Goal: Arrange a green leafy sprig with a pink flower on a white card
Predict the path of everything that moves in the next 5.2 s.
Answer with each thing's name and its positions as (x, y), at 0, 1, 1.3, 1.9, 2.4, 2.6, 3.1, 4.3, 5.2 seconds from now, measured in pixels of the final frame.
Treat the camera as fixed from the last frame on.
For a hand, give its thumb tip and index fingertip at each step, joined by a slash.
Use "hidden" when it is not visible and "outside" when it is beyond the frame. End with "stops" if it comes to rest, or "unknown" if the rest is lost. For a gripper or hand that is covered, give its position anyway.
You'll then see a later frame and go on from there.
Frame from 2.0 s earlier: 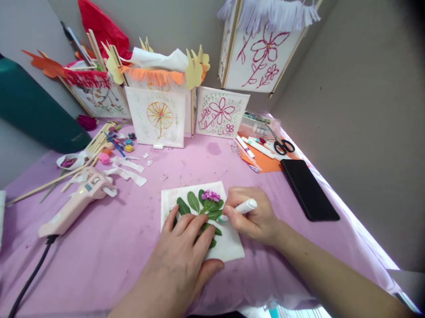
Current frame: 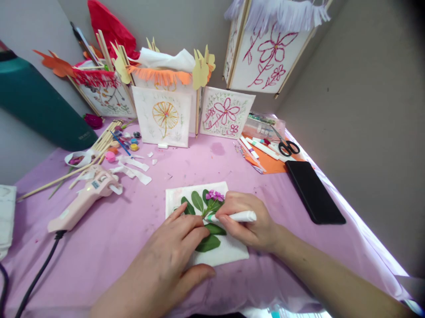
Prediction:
white marker with green tip: (232, 217) (232, 209) (233, 209) (249, 195) (257, 190) (244, 181) (232, 192) (223, 188) (218, 189)
left hand: (212, 266)/(215, 235) (213, 266)/(215, 235) (213, 266)/(214, 236) (213, 255)/(216, 235) (220, 240)/(219, 211) stops
right hand: (222, 217)/(220, 225) (224, 207)/(221, 215) (224, 205)/(223, 215) (242, 187)/(238, 197) (249, 182)/(243, 191) (239, 183)/(233, 180) (229, 198)/(223, 194) (222, 196)/(220, 190) (217, 195)/(214, 193)

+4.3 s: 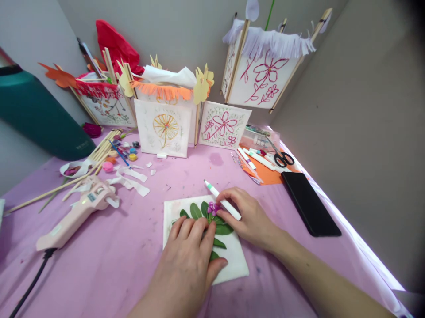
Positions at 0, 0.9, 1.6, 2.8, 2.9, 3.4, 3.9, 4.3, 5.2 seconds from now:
white marker with green tip: (222, 201) (218, 201) (241, 206) (234, 226) (236, 223) (236, 222) (268, 208) (244, 213) (241, 217)
right hand: (221, 209)/(219, 203) (216, 208)/(213, 206) (242, 196)/(240, 205) (236, 225)/(218, 221) (236, 223)/(217, 219) (235, 222)/(219, 221) (267, 194)/(251, 203) (241, 200)/(238, 217) (240, 207)/(237, 220)

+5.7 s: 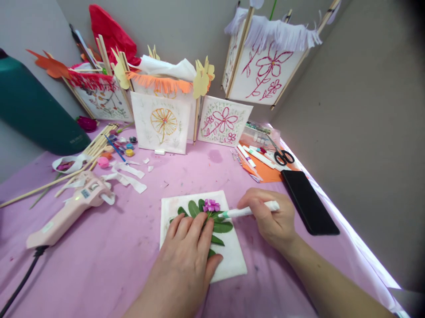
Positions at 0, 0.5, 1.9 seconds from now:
white marker with green tip: (248, 211) (225, 194) (239, 209)
right hand: (248, 198)/(243, 212) (224, 203)/(214, 198) (239, 201)/(231, 211)

